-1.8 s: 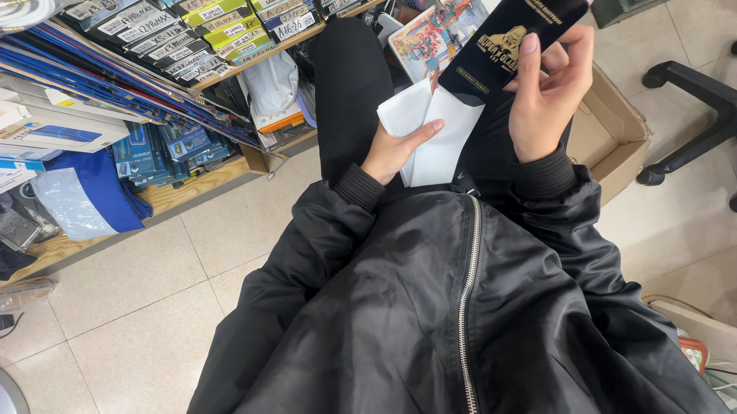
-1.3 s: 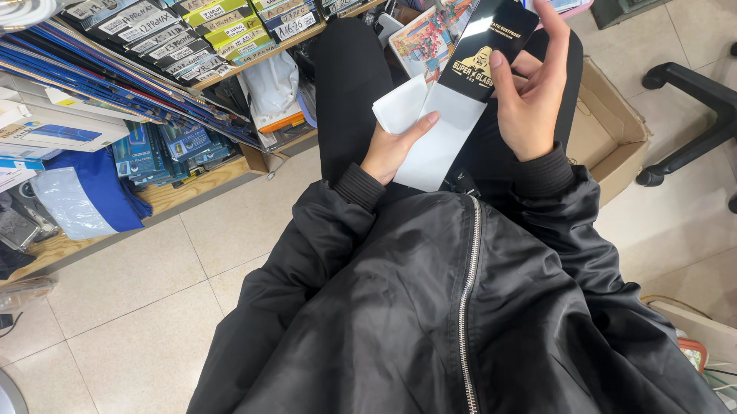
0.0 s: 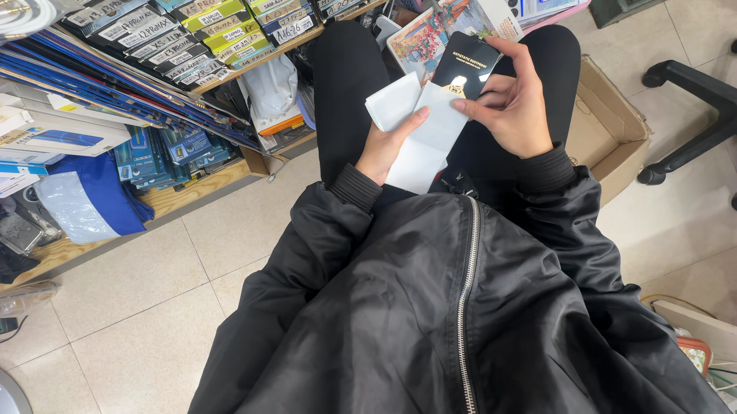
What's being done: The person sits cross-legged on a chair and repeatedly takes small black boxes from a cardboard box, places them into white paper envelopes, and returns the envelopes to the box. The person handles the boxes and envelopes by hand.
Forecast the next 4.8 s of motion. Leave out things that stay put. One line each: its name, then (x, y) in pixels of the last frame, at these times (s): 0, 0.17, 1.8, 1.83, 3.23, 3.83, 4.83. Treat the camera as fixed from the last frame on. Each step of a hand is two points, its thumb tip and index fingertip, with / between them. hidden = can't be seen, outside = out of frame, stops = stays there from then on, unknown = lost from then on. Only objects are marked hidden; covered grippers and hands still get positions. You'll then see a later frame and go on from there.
white paper envelope: (427, 140) (428, 141) (601, 105) (603, 104) (536, 126) hidden hidden
white paper envelope: hidden hidden (408, 118) (410, 116) (419, 132) (416, 149) (429, 157)
stack of white paper envelopes: (396, 109) (397, 110) (407, 120) (409, 117) (419, 133) (416, 150) (422, 158)
left hand: (427, 111)/(425, 92) (428, 112)/(425, 91) (409, 99)/(416, 98) (411, 99)/(417, 98) (414, 106)/(431, 120) (395, 101)/(444, 119) (417, 105)/(451, 122)

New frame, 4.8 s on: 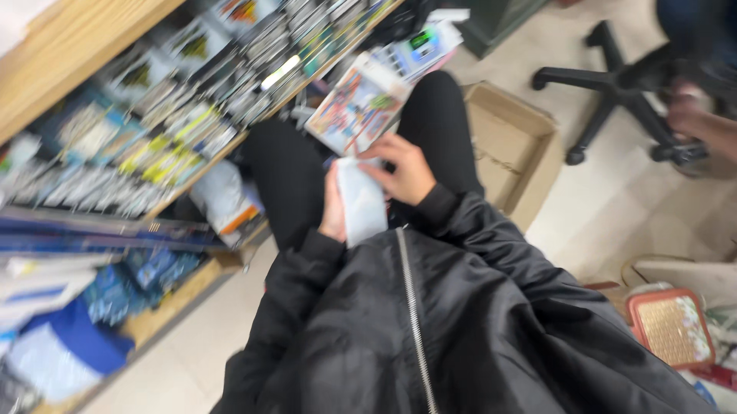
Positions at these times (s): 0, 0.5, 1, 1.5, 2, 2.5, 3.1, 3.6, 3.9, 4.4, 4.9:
black Super X Glass screen protector: hidden hidden hidden hidden (383, 144) (383, 143) (400, 138) (396, 148) (374, 164) (367, 166) (359, 160)
white paper envelope: (362, 201) (365, 187) (367, 190) (365, 192) (368, 192) (369, 192) (370, 192) (362, 195) (361, 212) stops
left hand: (338, 163)/(373, 168) (348, 159)/(383, 166) (355, 161)/(380, 169) (355, 160)/(379, 168) (358, 163)/(384, 172) (359, 164)/(385, 173) (361, 166)/(391, 174) (353, 161)/(386, 175) (353, 161)/(384, 173) (348, 160)/(374, 161) (341, 159)/(365, 155)
right hand: (360, 168)/(359, 160) (372, 148)/(376, 145) (378, 147)/(381, 153) (374, 157)/(376, 152) (388, 136)/(389, 139) (387, 132)/(387, 141) (423, 108)/(420, 112) (419, 112)/(415, 115) (395, 129)/(391, 136) (372, 148)/(373, 114) (353, 175)/(345, 140)

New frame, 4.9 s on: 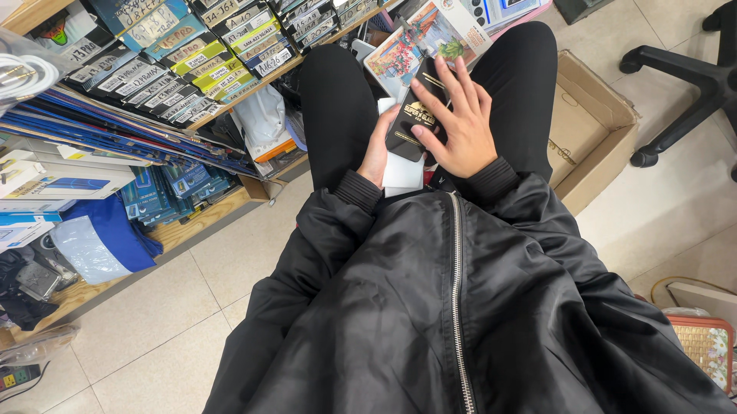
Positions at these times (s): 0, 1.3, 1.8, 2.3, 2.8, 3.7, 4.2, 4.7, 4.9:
black Super X Glass screen protector: (420, 110) (424, 112) (411, 103) (392, 94) (405, 97) (416, 105) (399, 98) (387, 92) (388, 92)
white paper envelope: (404, 168) (405, 169) (402, 164) (394, 157) (400, 162) (402, 165) (398, 160) (392, 154) (393, 154)
stack of white paper envelopes: (396, 151) (397, 152) (392, 149) (385, 145) (390, 147) (394, 149) (388, 146) stops
left hand: (400, 106)/(426, 106) (400, 106)/(437, 121) (387, 103)/(419, 106) (367, 96)/(400, 92) (381, 99)/(409, 95) (392, 103)/(428, 110) (377, 98)/(402, 91) (366, 94)/(397, 90) (368, 95)/(402, 89)
right hand: (413, 125)/(413, 83) (445, 102)/(437, 69) (422, 119)/(413, 91) (402, 156)/(387, 137) (414, 132)/(405, 113) (440, 99)/(438, 70) (413, 132)/(403, 113) (410, 146)/(394, 140) (415, 136)/(400, 127)

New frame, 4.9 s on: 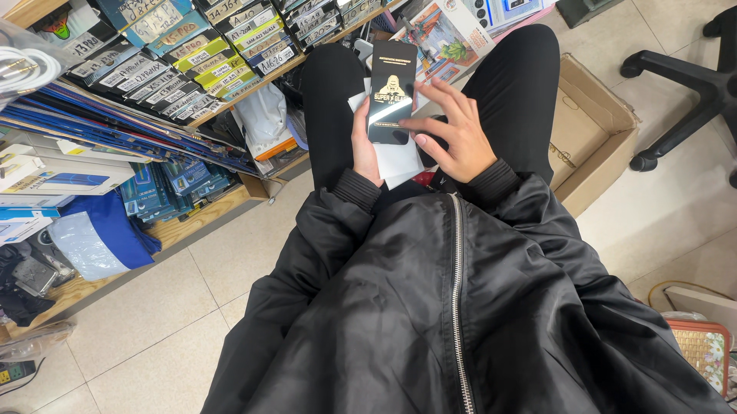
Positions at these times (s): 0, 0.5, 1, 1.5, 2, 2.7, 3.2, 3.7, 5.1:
black Super X Glass screen protector: (391, 92) (415, 102) (411, 102) (401, 97) (392, 93) (395, 94) (418, 104) (430, 113) (427, 111)
white paper envelope: (395, 154) (404, 164) (404, 165) (400, 161) (394, 156) (397, 158) (403, 167) stops
stack of white paper envelopes: (385, 144) (393, 148) (392, 149) (388, 147) (384, 145) (385, 145) (392, 149) stops
left hand: (371, 95)/(405, 89) (389, 101)/(426, 109) (387, 101)/(426, 109) (376, 98)/(412, 97) (367, 99)/(402, 92) (370, 99)/(407, 97) (389, 104)/(429, 117) (406, 110)/(438, 120) (404, 109)/(428, 114)
right hand: (418, 136)/(402, 127) (449, 110)/(438, 81) (443, 111)/(442, 67) (428, 131)/(412, 96) (418, 145)/(397, 122) (416, 149)/(401, 121) (436, 119)/(433, 76) (439, 113)/(445, 63) (433, 110)/(431, 74)

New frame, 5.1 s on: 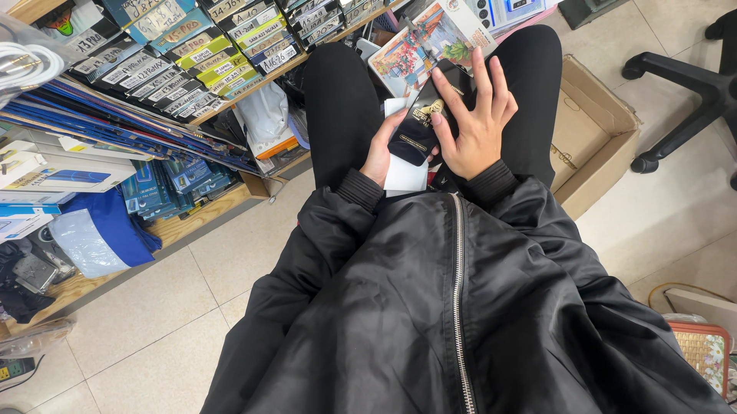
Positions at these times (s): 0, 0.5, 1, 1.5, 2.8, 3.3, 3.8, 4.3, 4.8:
black Super X Glass screen protector: (430, 112) (427, 110) (402, 96) (383, 90) (501, 56) stops
white paper envelope: (407, 170) (405, 169) (399, 161) (390, 155) (425, 141) stops
stack of white paper envelopes: (398, 151) (397, 151) (388, 146) (379, 142) (399, 129) stops
left hand: (406, 109)/(430, 115) (404, 108)/(435, 115) (377, 100)/(407, 92) (364, 92)/(396, 89) (430, 133)/(420, 106) stops
right hand: (435, 111)/(434, 74) (445, 105)/(447, 66) (419, 128)/(408, 97) (415, 141)/(404, 134) (516, 66)/(522, 73) (511, 68)/(517, 68) (516, 67)/(524, 68) (511, 67)/(517, 63) (515, 67)/(520, 62)

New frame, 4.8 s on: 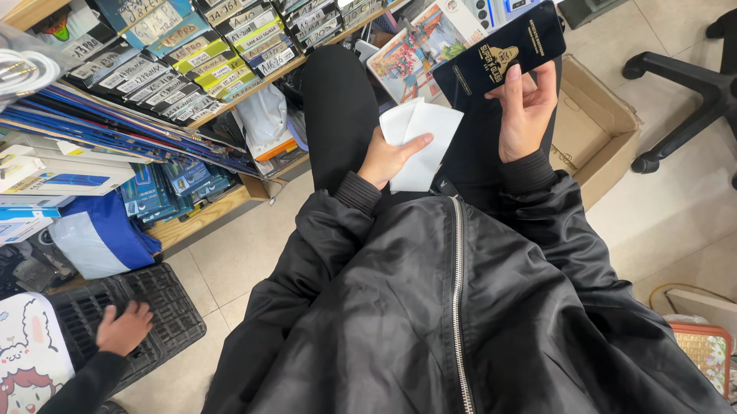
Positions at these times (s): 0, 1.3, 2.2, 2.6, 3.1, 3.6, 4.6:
black Super X Glass screen protector: (499, 58) (480, 66) (485, 65) (473, 74) (463, 81) (442, 89) hidden
white paper envelope: (427, 146) (426, 144) (427, 147) (424, 145) (426, 146) (420, 147) (454, 97)
left hand: (431, 135)/(421, 107) (430, 136)/(422, 115) (431, 138)/(423, 115) (430, 135)/(421, 110) (432, 131)/(429, 111) (426, 125)/(424, 108) (414, 109)/(404, 96)
right hand: (514, 67)/(520, 62) (497, 74)/(502, 66) (500, 74)/(505, 63) (490, 77)/(499, 88) (477, 79)/(519, 32) (452, 100)/(463, 67) (472, 88)/(477, 84)

